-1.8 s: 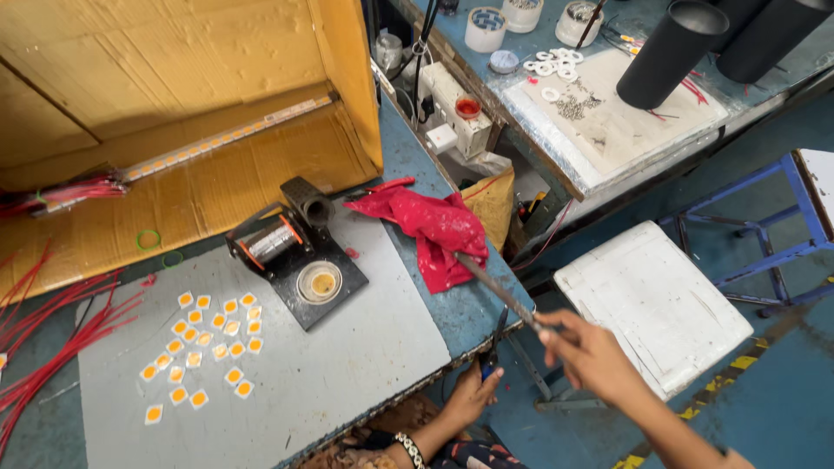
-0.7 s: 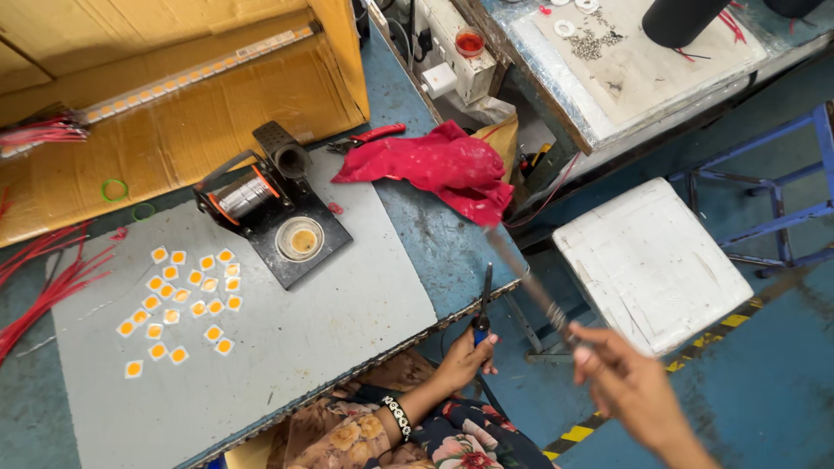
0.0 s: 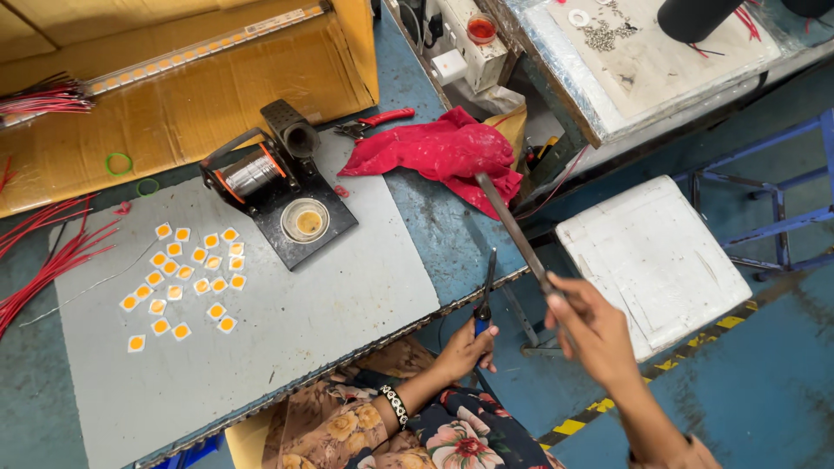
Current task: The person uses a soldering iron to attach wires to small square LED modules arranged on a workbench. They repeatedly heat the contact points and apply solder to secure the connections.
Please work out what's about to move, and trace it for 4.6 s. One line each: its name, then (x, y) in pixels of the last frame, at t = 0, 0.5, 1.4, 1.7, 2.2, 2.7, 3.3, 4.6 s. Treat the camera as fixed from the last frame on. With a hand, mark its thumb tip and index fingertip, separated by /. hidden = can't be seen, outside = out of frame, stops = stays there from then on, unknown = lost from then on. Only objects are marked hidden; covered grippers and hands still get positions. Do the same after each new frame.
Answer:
metal file with grey handle: (525, 250) (514, 280) (474, 256) (528, 245) (522, 266) (535, 278) (520, 224) (579, 292)
left hand: (494, 331)/(491, 331) (492, 333)/(489, 337) (486, 333)/(480, 341) (490, 332)/(489, 334) (481, 334)/(489, 345) (481, 340)/(486, 353) (491, 337)/(487, 325) (492, 332)/(481, 317)
right hand: (553, 302)/(548, 279) (536, 326)/(539, 302) (510, 292)/(504, 268) (560, 292)/(562, 268) (554, 300)/(553, 279) (567, 318)/(564, 294) (544, 271)/(546, 248) (595, 349)/(596, 327)

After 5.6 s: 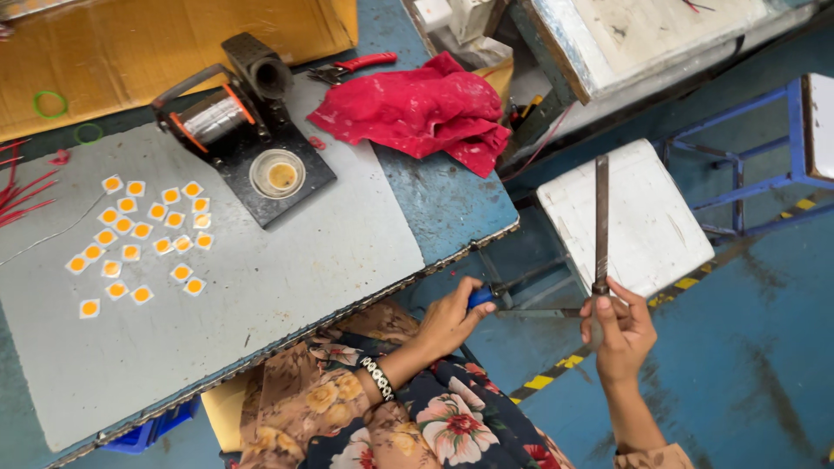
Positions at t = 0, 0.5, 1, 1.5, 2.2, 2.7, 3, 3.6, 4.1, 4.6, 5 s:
metal file with grey handle: (601, 245) (582, 279) (578, 277) (642, 241) (564, 251) (538, 291) (527, 297) (529, 265) (514, 257) (532, 296) (509, 244)
blue-handled soldering iron: (502, 301) (493, 277) (497, 275) (499, 280) (464, 274) (462, 272) (464, 273) (461, 272) (467, 275) (466, 275) (477, 289)
left hand: (487, 307)/(474, 291) (486, 298)/(476, 281) (488, 298)/(477, 280) (491, 304)/(481, 285) (463, 294)/(466, 274) (470, 285)/(470, 279) (473, 288)/(472, 284) (468, 289)/(470, 290) (476, 290)/(473, 283) (476, 292)/(468, 294) (484, 307)/(481, 305)
right hand: (601, 300)/(607, 280) (608, 338)/(616, 316) (603, 332)/(609, 316) (637, 301)/(644, 289) (572, 308)/(578, 284) (566, 354)/(563, 327) (554, 355)/(552, 329) (557, 319)/(555, 294) (541, 307)/(539, 285) (560, 359)/(559, 335) (531, 293)/(536, 268)

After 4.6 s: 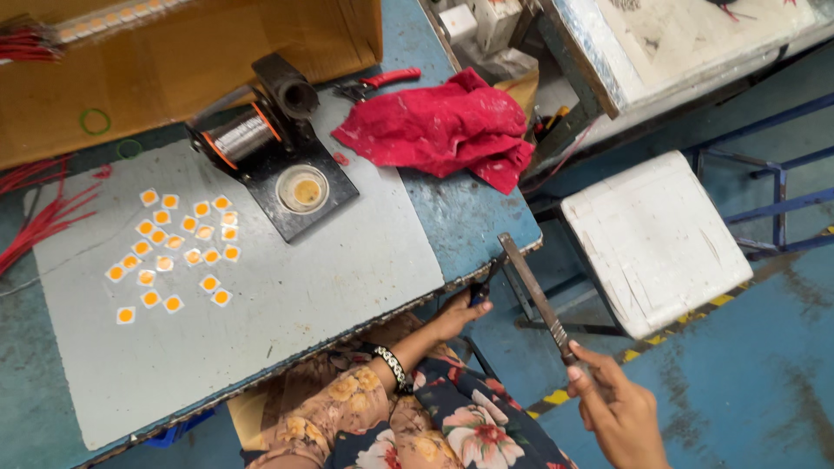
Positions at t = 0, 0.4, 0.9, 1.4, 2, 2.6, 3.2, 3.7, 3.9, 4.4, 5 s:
metal file with grey handle: (545, 310) (520, 259) (558, 299) (502, 229) (520, 261) (544, 282) (499, 227) (536, 274) (512, 243) (539, 271) (573, 243)
blue-handled soldering iron: (480, 289) (490, 304) (476, 292) (474, 289) (472, 296) (471, 288) stops
left hand: (489, 307)/(481, 308) (497, 322)/(495, 320) (485, 310)/(479, 311) (483, 307)/(481, 308) (474, 313)/(480, 295) (475, 298)/(467, 277) (474, 298)/(463, 281) (478, 305)/(479, 301) (479, 305)/(480, 304) (479, 305)/(474, 300) (470, 300)/(472, 297)
right hand: (574, 375)/(572, 351) (543, 308)/(548, 282) (590, 350)/(591, 325) (535, 274)/(534, 249) (550, 297)/(549, 275) (565, 330)/(571, 310) (530, 274)/(531, 253) (564, 314)/(564, 294) (546, 283)/(544, 262) (573, 314)/(572, 289) (565, 284)/(549, 271)

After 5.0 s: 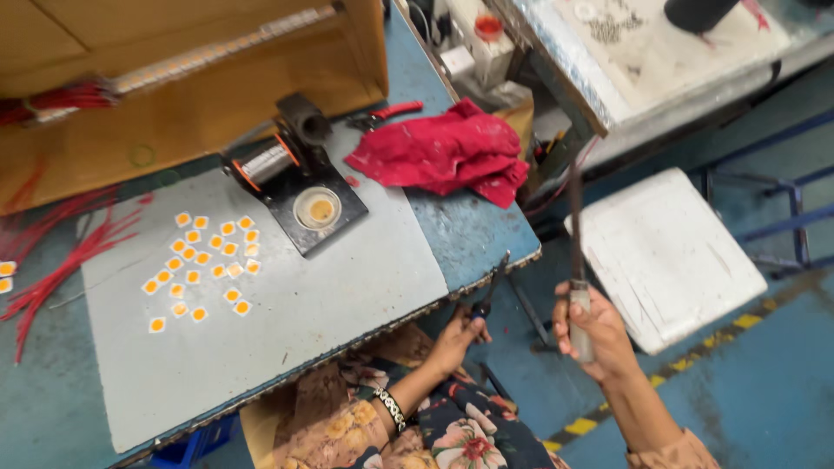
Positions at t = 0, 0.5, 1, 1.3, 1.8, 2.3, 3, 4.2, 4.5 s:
metal file with grey handle: (577, 261) (549, 329) (552, 317) (530, 289) (535, 299) (547, 318) (576, 306) (536, 285) (550, 276)
left hand: (481, 319)/(482, 316) (477, 314)/(487, 316) (478, 316)/(486, 315) (479, 317)/(485, 316) (481, 320)/(479, 304) (484, 322)/(478, 305) (497, 334)/(478, 321) stops
right hand: (571, 300)/(555, 288) (576, 347)/(547, 376) (577, 337)/(566, 371) (550, 306)/(544, 339) (548, 318)/(542, 347) (564, 338)/(555, 369) (595, 355)/(608, 340) (564, 322)/(573, 304) (573, 315)/(583, 300)

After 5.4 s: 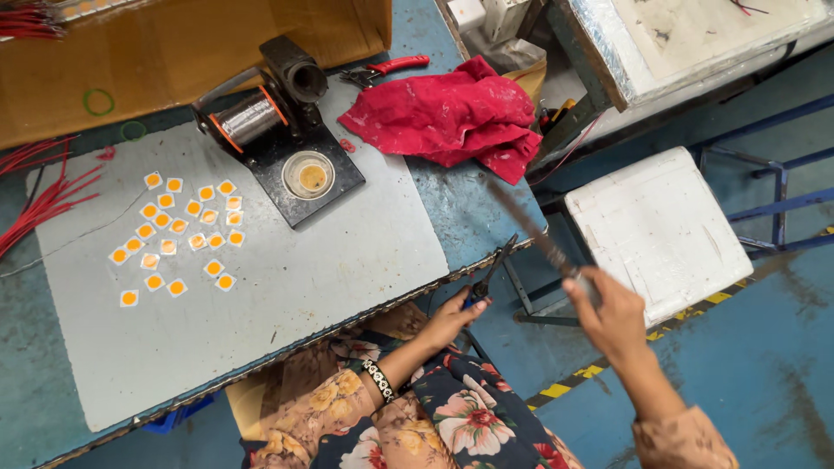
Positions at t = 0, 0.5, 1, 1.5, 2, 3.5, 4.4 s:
metal file with grey handle: (543, 242) (545, 263) (562, 235) (543, 259) (543, 274) (557, 270) (522, 234)
right hand: (566, 281)/(579, 271) (575, 302)/(593, 291) (579, 277)/(591, 268) (573, 298)/(588, 289) (573, 315)/(586, 306) (587, 307)/(603, 298) (553, 274)/(566, 267)

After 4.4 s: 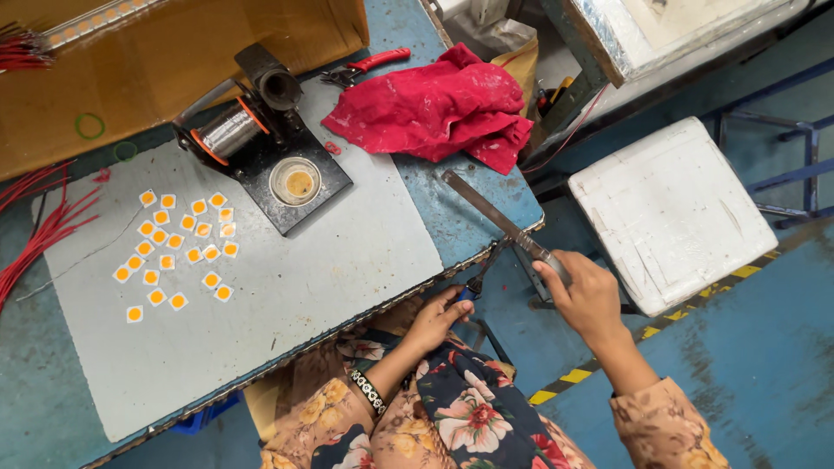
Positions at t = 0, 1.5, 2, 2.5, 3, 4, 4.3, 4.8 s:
metal file with grey handle: (508, 228) (573, 314) (541, 293) (542, 293) (556, 312) (551, 301) (523, 270) (538, 296)
left hand: (470, 304)/(476, 292) (465, 298)/(479, 297) (463, 292)/(478, 294) (477, 303)/(491, 302) (477, 297)/(484, 294) (476, 298)/(489, 294) (479, 302)/(490, 299) (480, 304)/(492, 302)
right hand: (540, 267)/(554, 260) (580, 340)/(576, 346) (556, 328)/(541, 344) (555, 335)/(545, 324) (580, 374)/(576, 345) (578, 359)/(577, 333) (544, 316)/(543, 289) (559, 359)/(559, 329)

